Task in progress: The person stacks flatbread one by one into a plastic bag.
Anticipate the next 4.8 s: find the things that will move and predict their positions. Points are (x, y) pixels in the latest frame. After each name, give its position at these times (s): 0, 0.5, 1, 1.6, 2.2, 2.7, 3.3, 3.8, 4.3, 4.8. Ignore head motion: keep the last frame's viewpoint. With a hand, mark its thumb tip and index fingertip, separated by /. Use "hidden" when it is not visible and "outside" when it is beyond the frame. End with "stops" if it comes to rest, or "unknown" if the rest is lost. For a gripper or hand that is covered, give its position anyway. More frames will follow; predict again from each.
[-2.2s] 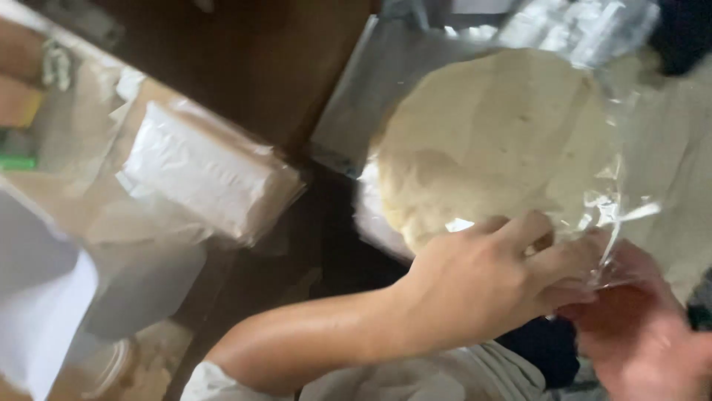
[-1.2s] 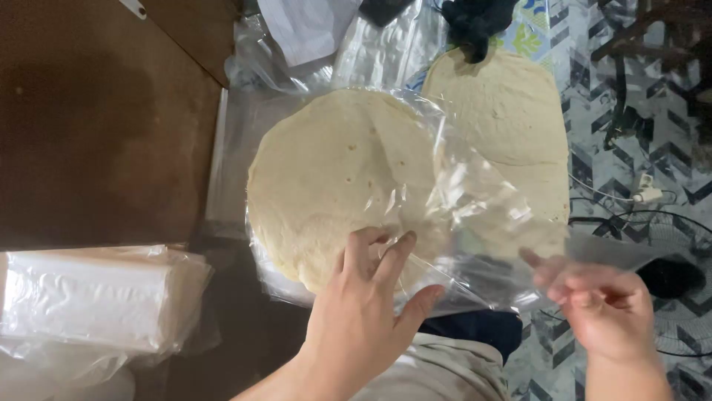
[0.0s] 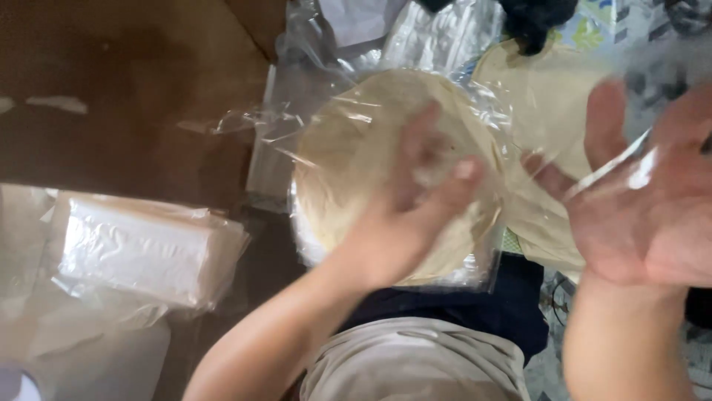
clear plastic sheet: (534, 145) (442, 139) (393, 170) (378, 163) (378, 163) (378, 163) (378, 163) (378, 163) (378, 163) hidden
round flatbread: (534, 123) (534, 123) (534, 123) (534, 123) (534, 123) (537, 120) (544, 109) (516, 116) (476, 126) (412, 143)
left hand: (464, 166)/(426, 105) (372, 108)/(321, 53) (306, 170)/(264, 112) (259, 157)/(257, 144) (395, 173)/(381, 127) (412, 178)/(387, 119) (406, 181)/(382, 127) (403, 184)/(379, 128) (483, 259)/(425, 126) (285, 165)/(294, 149)
right hand: outside/(679, 136) (575, 144)/(578, 150) (519, 225)/(541, 192) (470, 206)/(502, 177) (391, 214)/(385, 161) (501, 119)/(503, 112) (577, 72)/(577, 76) unknown

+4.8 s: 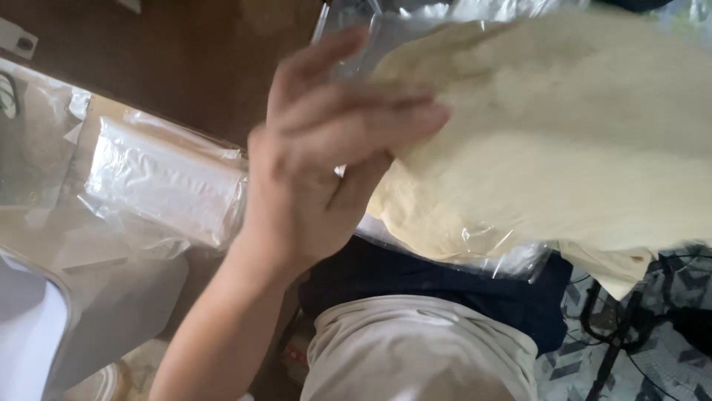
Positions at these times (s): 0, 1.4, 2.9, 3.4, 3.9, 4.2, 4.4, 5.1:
clear plastic sheet: hidden (334, 75) (483, 155) stops
round flatbread: (556, 134) (477, 146) stops
round flatbread: (644, 126) (644, 126) (644, 126) (644, 126) (644, 126) (656, 142) (646, 148) hidden
left hand: (410, 136)/(438, 119) (303, 103)/(308, 107) (381, 125)/(386, 101) (467, 148)/(463, 84) (498, 191)/(473, 111) (498, 194)/(481, 115) stops
right hand: (664, 221)/(646, 210) (654, 226)/(644, 221) (585, 167)/(667, 110) (541, 160)/(588, 103) (574, 165)/(584, 145) (573, 160)/(583, 159) (595, 138)/(610, 139) unknown

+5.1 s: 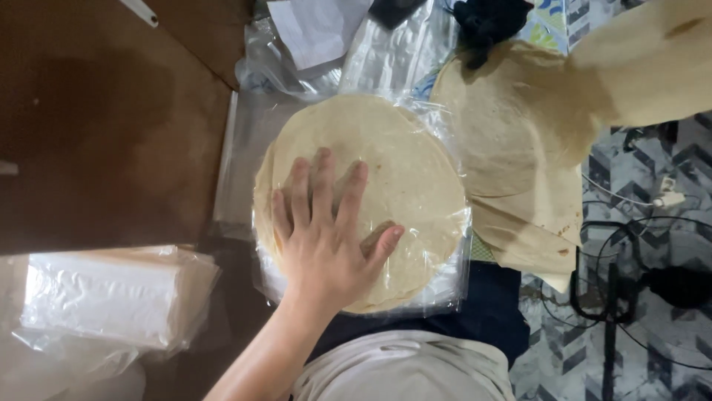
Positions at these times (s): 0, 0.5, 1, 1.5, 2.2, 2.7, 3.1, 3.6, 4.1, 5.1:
clear plastic sheet: hidden hidden hidden (229, 161) (222, 125) (210, 114) (412, 162) (564, 211) (526, 108) (415, 156)
round flatbread: hidden hidden (377, 166) (348, 203) stops
left hand: (398, 228)/(359, 165) (499, 329)/(415, 164) (245, 256)/(237, 243) (240, 212)/(227, 196) (211, 152)/(195, 145) (206, 148)/(210, 172) (358, 239)/(353, 223) (207, 188)/(204, 168) (416, 203)/(346, 122) (322, 142)/(282, 91)

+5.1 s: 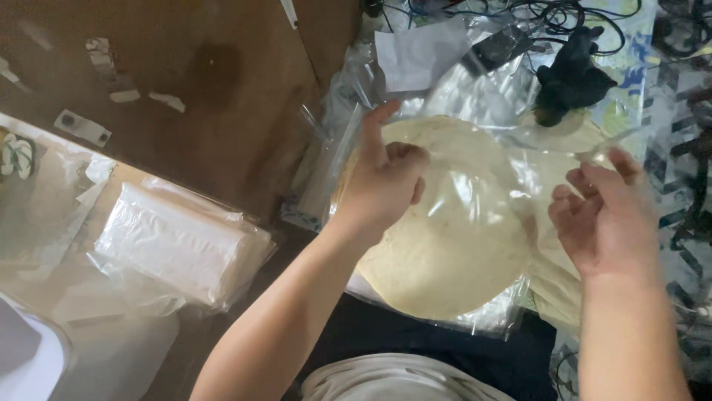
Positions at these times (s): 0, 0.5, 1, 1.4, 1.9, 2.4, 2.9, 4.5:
clear plastic sheet: (501, 184) (451, 211) (453, 220) (448, 217) (451, 215) (437, 216) stops
round flatbread: (562, 178) (562, 178) (562, 178) (562, 178) (562, 178) (562, 178) (562, 178) (593, 199)
left hand: (427, 154)/(400, 111) (369, 207)/(361, 164) (359, 223)/(345, 191) (350, 235)/(358, 237) (352, 243)/(362, 244) (337, 228)/(323, 214) (361, 217)/(368, 182) (472, 207)/(457, 157)
right hand: (596, 162)/(599, 160) (544, 202)/(549, 184) (549, 244)/(579, 224) (548, 259)/(573, 229) (548, 256)/(571, 237) (518, 251)/(554, 227) (544, 239)/(573, 218) (539, 229)/(534, 222)

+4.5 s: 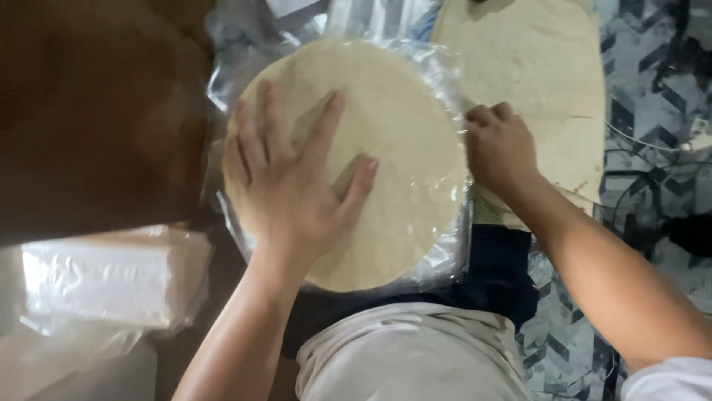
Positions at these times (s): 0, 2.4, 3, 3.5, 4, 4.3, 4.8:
clear plastic sheet: hidden hidden hidden (122, 153) (170, 116) (88, 143) (219, 177)
round flatbread: (528, 89) (547, 175) (426, 387) (297, 151) stops
left hand: (370, 160)/(336, 95) (548, 146)/(547, 118) (372, 312)/(366, 292) (232, 240)/(243, 227) (190, 162)/(153, 134) (9, 114)/(73, 117) (94, 129)/(165, 88)

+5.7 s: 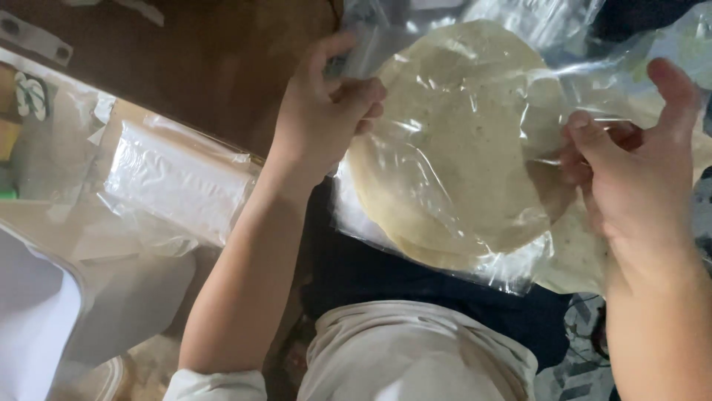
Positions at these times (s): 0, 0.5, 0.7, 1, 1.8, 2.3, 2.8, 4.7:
round flatbread: hidden hidden hidden hidden (709, 230) (682, 352) (518, 102) (408, 154)
left hand: (372, 83)/(348, 46) (362, 119)/(335, 79) (337, 91)/(302, 53) (499, 178)/(493, 107) (492, 189)/(484, 115) (607, 331)/(615, 281) (396, 124)/(409, 111) (333, 7)/(349, 5)
right hand: (584, 122)/(662, 75) (549, 142)/(621, 92) (594, 142)/(653, 104) (507, 164)/(532, 108) (686, 233)/(684, 214) unknown

